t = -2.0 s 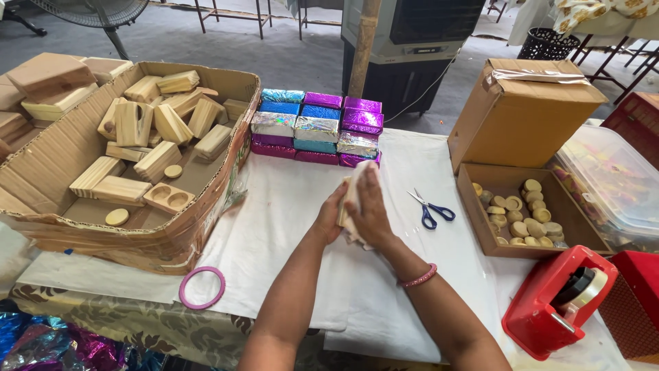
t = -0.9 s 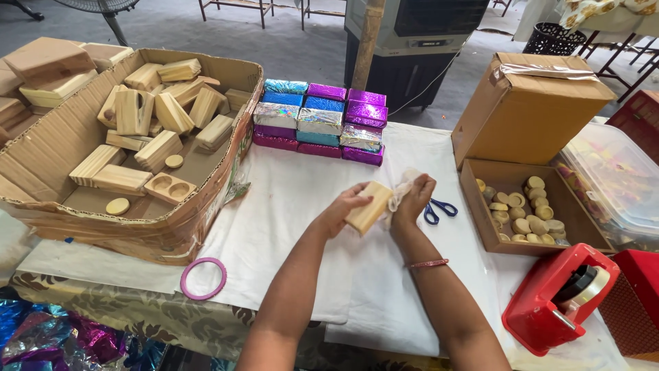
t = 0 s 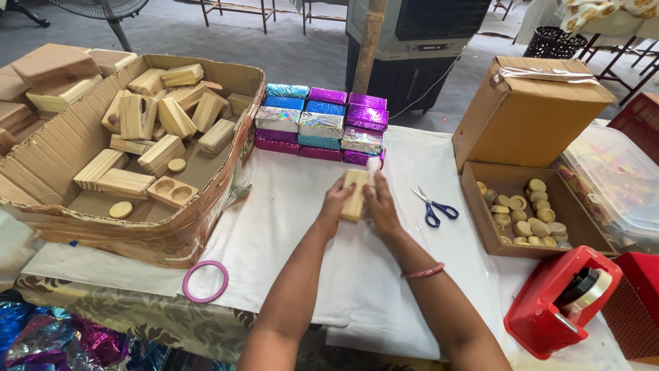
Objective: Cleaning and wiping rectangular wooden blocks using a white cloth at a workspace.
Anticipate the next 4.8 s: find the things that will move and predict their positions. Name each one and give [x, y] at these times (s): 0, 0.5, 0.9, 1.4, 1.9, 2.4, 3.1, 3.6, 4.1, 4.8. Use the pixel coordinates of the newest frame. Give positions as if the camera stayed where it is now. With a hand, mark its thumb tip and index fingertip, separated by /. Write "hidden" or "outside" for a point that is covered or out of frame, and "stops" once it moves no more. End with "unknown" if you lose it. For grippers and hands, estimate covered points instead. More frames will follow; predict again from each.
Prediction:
rectangular wooden block: [354, 195] [363, 204] [362, 202] [362, 202] [339, 178] [345, 186] [352, 190] [361, 207] [359, 213] [332, 178]
white wiping cloth: [373, 175] [374, 186] [374, 186] [374, 175] [359, 181] [363, 180] [380, 181] [377, 188] [369, 178] [350, 186]
left hand: [355, 185]/[356, 175] [370, 197]/[365, 182] [368, 194]/[365, 181] [374, 210]/[363, 181] [337, 173]/[333, 169] [346, 182]/[344, 177] [345, 175]/[351, 180] [358, 185]/[369, 191] [360, 190]/[368, 195] [329, 176]/[334, 175]
right hand: [367, 183]/[371, 168] [375, 182]/[374, 177] [372, 180]/[373, 173] [376, 182]/[378, 174] [344, 207]/[365, 178] [357, 199]/[359, 176] [381, 184]/[382, 173] [373, 180]/[372, 179] [364, 185]/[367, 179] [336, 209]/[346, 176]

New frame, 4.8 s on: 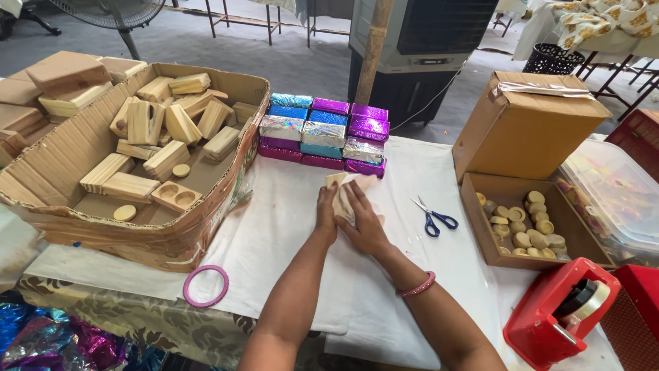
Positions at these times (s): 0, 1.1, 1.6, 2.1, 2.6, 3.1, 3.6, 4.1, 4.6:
rectangular wooden block: [336, 188] [344, 206] [367, 217] [364, 215] [348, 200] [350, 195] [351, 190] [375, 216] [352, 204]
white wiping cloth: [353, 196] [350, 193] [385, 208] [379, 214] [363, 193] [364, 211] [373, 210] [406, 203] [368, 191]
left hand: [332, 186]/[337, 185] [340, 191]/[357, 188] [371, 215]/[369, 200] [365, 201]/[361, 191] [345, 185]/[354, 182] [345, 187]/[341, 175] [345, 186]/[321, 169] [376, 222]/[378, 197] [350, 192]/[363, 192]
right hand: [339, 218]/[349, 186] [332, 224]/[335, 193] [395, 184]/[385, 192] [379, 191]/[370, 193] [345, 212]/[355, 183] [360, 195]/[353, 191] [367, 192]/[362, 195] [408, 185]/[404, 181] [351, 206]/[349, 186]

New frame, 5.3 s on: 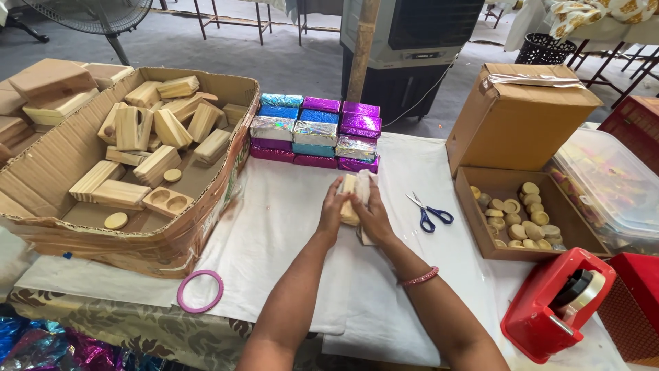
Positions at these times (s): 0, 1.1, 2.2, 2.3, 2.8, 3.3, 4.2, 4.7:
rectangular wooden block: [349, 199] [361, 216] [336, 196] [348, 197] [352, 216] [338, 187] [328, 190] [335, 192]
white wiping cloth: [364, 196] [377, 205] [356, 213] [364, 210] [369, 200] [337, 225] [351, 223] [341, 205]
left hand: [345, 194]/[343, 177] [365, 204]/[367, 185] [331, 186]/[317, 185] [341, 189]/[325, 183] [349, 191]/[359, 187] [335, 189]/[331, 175] [319, 183]/[315, 177] [331, 187]/[331, 179]
right hand: [354, 194]/[368, 176] [396, 183]/[373, 186] [350, 197]/[351, 190] [362, 190]/[362, 186] [371, 190]/[384, 178] [338, 209]/[345, 198] [351, 215]/[347, 209] [333, 211]/[347, 179]

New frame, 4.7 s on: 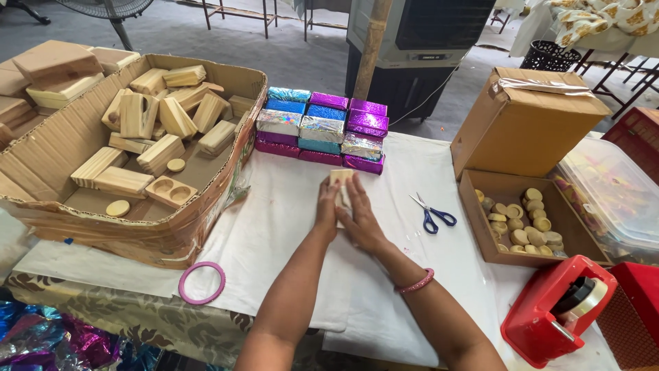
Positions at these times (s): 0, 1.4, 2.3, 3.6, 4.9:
white wiping cloth: [347, 201] [342, 200] [361, 194] [363, 182] [356, 195]
left hand: [337, 182]/[336, 174] [322, 179]/[327, 173] [346, 181]/[354, 176] [346, 182]/[356, 178] [339, 179]/[356, 171]
right hand: [339, 207]/[354, 175] [347, 210]/[341, 192] [362, 199]/[358, 186] [358, 197]/[359, 176] [351, 204]/[356, 185]

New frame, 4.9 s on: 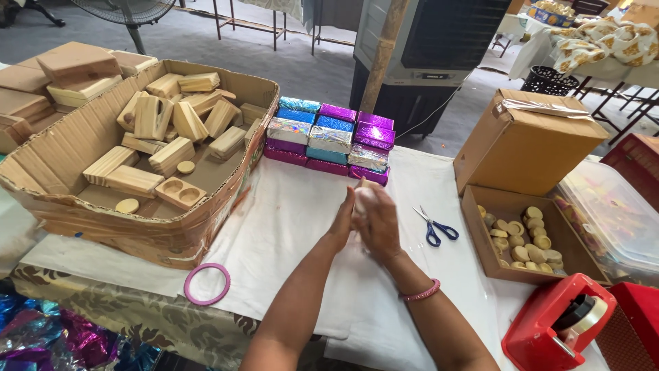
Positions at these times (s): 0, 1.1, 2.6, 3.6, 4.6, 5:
rectangular wooden block: [359, 201] [366, 215] [343, 193] [373, 211] [350, 192] [353, 194]
white wiping cloth: [364, 203] [382, 215] [345, 212] [387, 226] [353, 214] [360, 205]
left hand: [348, 187]/[364, 181] [362, 209]/[365, 192] [322, 180]/[350, 182] [369, 199]/[377, 197] [340, 188]/[346, 184] [351, 197]/[350, 185]
right hand: [359, 212]/[364, 193] [377, 201]/[377, 185] [341, 217]/[337, 201] [400, 196]/[399, 181] [352, 211]/[360, 188] [353, 213]/[365, 189]

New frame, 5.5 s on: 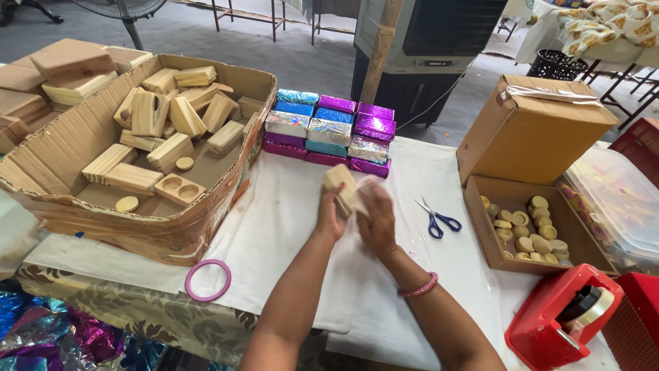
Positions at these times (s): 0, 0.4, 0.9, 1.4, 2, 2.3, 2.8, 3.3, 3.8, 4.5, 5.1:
rectangular wooden block: [341, 189] [343, 186] [366, 225] [368, 209] [330, 185] [365, 187] [341, 178] [358, 187] [363, 197] [345, 181] [360, 188]
white wiping cloth: [368, 196] [346, 205] [378, 203] [394, 208] [359, 223] [376, 219] [353, 189] [361, 225] [387, 207] [343, 201] [365, 197]
left hand: [341, 184]/[338, 172] [325, 179]/[346, 176] [380, 218]/[377, 204] [375, 195]/[370, 194] [317, 178]/[311, 173] [345, 183]/[329, 178] [333, 179]/[337, 170] [354, 186]/[347, 170] [351, 187]/[342, 174] [319, 174]/[339, 168] [343, 180]/[357, 177]
right hand: [359, 209]/[362, 189] [346, 221]/[337, 204] [387, 189]/[376, 187] [410, 190]/[405, 186] [353, 200]/[366, 183] [383, 193]/[387, 182] [347, 217]/[344, 190] [361, 194]/[374, 179] [390, 189]/[392, 183] [347, 220]/[346, 213] [364, 211]/[358, 199]

